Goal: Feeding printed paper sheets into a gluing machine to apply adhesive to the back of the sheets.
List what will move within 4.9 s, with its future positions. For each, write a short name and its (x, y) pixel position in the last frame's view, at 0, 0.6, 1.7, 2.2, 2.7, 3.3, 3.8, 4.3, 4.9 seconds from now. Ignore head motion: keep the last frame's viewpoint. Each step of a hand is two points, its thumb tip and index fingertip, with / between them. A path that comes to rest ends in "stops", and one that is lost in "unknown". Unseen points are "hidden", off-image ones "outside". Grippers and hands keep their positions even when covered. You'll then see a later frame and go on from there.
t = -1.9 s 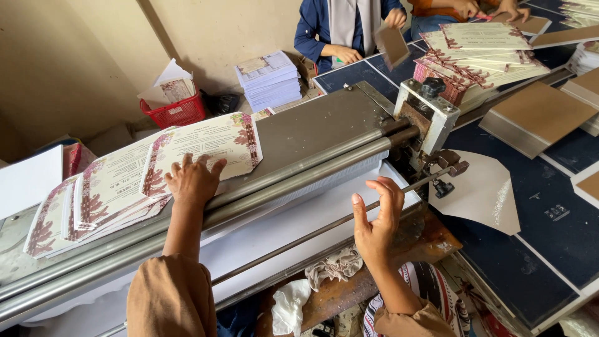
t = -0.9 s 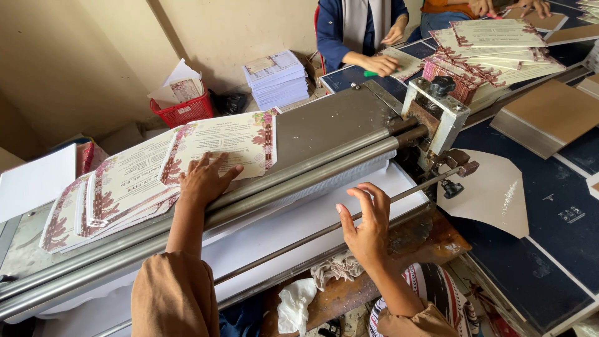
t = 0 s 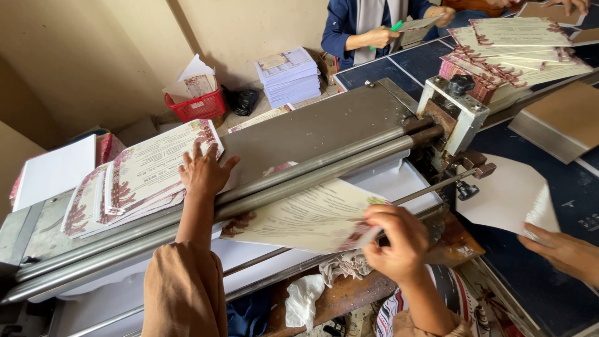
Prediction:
cream printed sheet with floral border: (304, 213) outside (502, 197) (502, 197) (502, 197) (502, 197) (502, 197) (502, 197) hidden
cream printed sheet with floral border: (164, 164) (169, 163) (247, 137) (245, 137) (241, 139) (235, 140) (235, 140) (259, 141) (306, 193)
left hand: (237, 157)/(217, 147) (213, 152)/(197, 158) (261, 154)/(256, 154) (260, 152)/(251, 152) (257, 150)/(248, 149) (254, 154)/(238, 147) (254, 156)/(241, 149) (264, 155)/(262, 153) (257, 154)/(254, 152)
right hand: (381, 224)/(371, 218) (592, 233)/(589, 258) (416, 187)/(433, 177) (379, 194)/(389, 185) (364, 199)/(371, 191) (358, 202)/(365, 193) (348, 204)/(358, 192) (338, 206)/(345, 192) (348, 216)/(348, 220)

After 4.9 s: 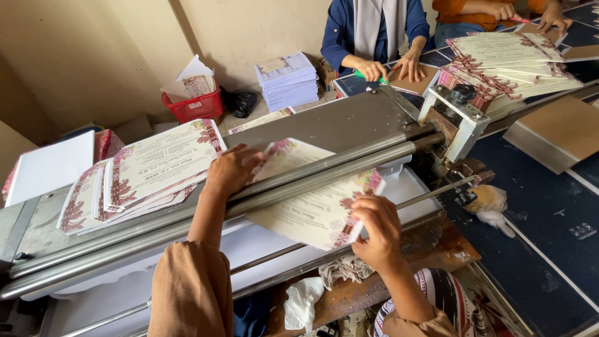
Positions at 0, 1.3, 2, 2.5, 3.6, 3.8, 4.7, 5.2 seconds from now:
cream printed sheet with floral border: (312, 193) (520, 219) (520, 220) (520, 220) (520, 220) (520, 220) (520, 220) hidden
cream printed sheet with floral border: (166, 162) (168, 155) (240, 143) (243, 142) (254, 142) (265, 143) (304, 219) (369, 229)
left hand: (261, 154)/(258, 152) (197, 148)/(203, 159) (263, 146)/(250, 141) (254, 148)/(234, 138) (268, 159)/(256, 147) (274, 158)/(266, 149) (248, 159)/(243, 152) (123, 254)/(133, 238)
right hand: (352, 217)/(352, 221) (563, 244)/(561, 260) (460, 197)/(481, 193) (330, 189)/(356, 165) (327, 197)/(346, 174) (327, 199)/(338, 176) (373, 222)/(372, 225) unknown

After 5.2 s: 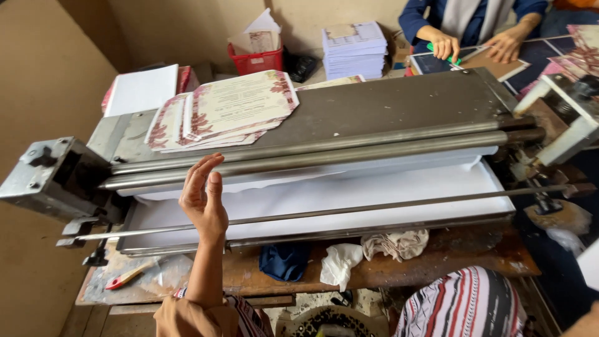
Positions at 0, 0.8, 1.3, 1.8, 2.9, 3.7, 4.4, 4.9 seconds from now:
cream printed sheet with floral border: (459, 199) (558, 246) stops
left hand: (215, 173)/(222, 163) (356, 254)/(358, 233) (301, 249)/(308, 247) (298, 243)/(299, 243) (298, 242)/(300, 244) (182, 286)/(173, 262) (326, 276)/(321, 253) (297, 129)/(258, 92)

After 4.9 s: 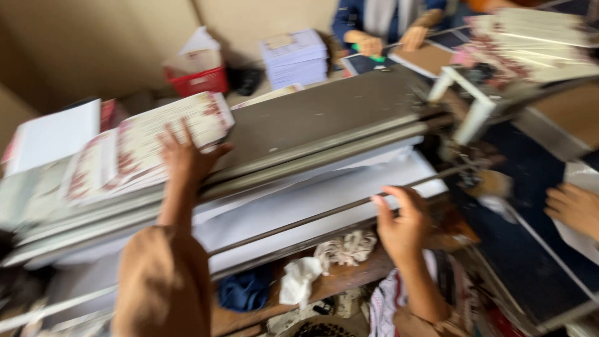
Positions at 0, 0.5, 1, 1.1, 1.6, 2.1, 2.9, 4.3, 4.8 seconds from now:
cream printed sheet with floral border: (171, 134) (174, 138) (177, 141) (180, 137) (285, 168) (358, 197) (499, 209) stops
crumpled white tissue: (299, 280) (299, 280) (299, 280) (299, 280) (299, 280) (299, 280) (319, 277) outside hidden
left hand: (230, 152)/(182, 122) (214, 140)/(200, 138) (211, 143)/(210, 140) (216, 139)/(217, 135) (246, 137)/(260, 143) (246, 300)/(249, 287) (307, 290)/(308, 274) outside/(360, 321) outside/(369, 335)
right hand: (376, 197)/(383, 190) (368, 182)/(371, 181) (366, 183)/(367, 183) (360, 183)/(362, 183) (320, 199)/(318, 192) (455, 218)/(483, 199) (441, 232)/(451, 233) (403, 334)/outside unknown

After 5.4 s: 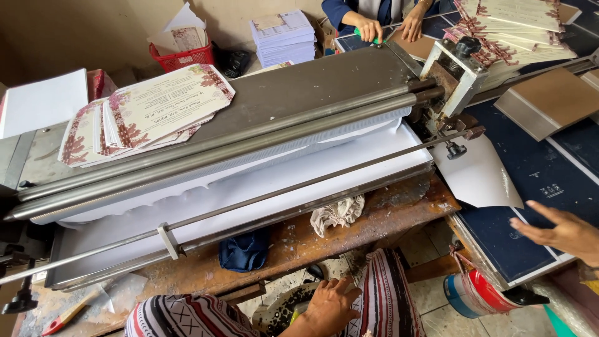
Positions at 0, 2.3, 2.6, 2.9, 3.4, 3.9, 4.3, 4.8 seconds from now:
cream printed sheet with floral border: (171, 104) (178, 100) (180, 95) (149, 99) (238, 97) (279, 159) (433, 129) (539, 153)
cream printed sheet with floral border: hidden hidden hidden hidden (151, 97) (151, 97) (180, 98) (176, 91)
left hand: (362, 316)/(363, 293) (210, 116)/(190, 112) (206, 121)/(191, 118) (176, 114)/(184, 107) (239, 106)/(240, 116) (231, 122)/(205, 95) (215, 109)/(198, 97) (200, 99)/(201, 95)
right hand: (564, 207)/(516, 220) outside/(596, 202) outside (522, 327)/(521, 313) (342, 181)/(344, 167) (343, 170)/(348, 166) (473, 154)/(496, 142) (544, 200)/(544, 203)

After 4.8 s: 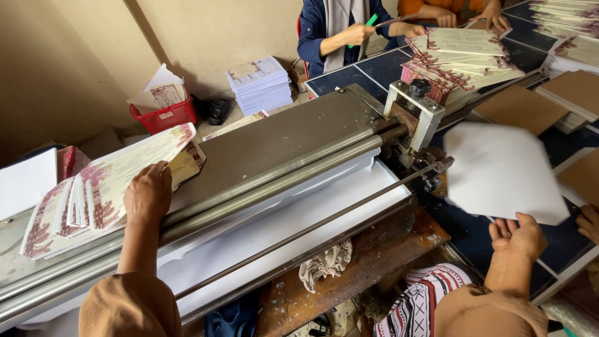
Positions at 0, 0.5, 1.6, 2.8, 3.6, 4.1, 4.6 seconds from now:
cream printed sheet with floral border: (503, 172) (582, 181) (582, 181) (582, 181) (582, 181) (582, 181) hidden
cream printed sheet with floral border: (136, 168) (169, 162) (236, 215) (501, 189) (479, 209) stops
cream printed sheet with floral border: hidden (92, 185) (92, 185) (124, 176) (136, 163) (144, 159) (167, 159)
left hand: (164, 169)/(167, 163) (192, 175)/(189, 164) (189, 173)/(187, 169) (160, 178)/(158, 189) (145, 175)/(147, 182) (139, 170)/(141, 174) (177, 180)/(176, 176)
right hand: (519, 217)/(521, 219) (413, 185)/(431, 178) (281, 222)/(274, 221) (479, 233)/(483, 236) (587, 223)/(588, 215) (576, 210)/(580, 207) (328, 244)/(321, 197)

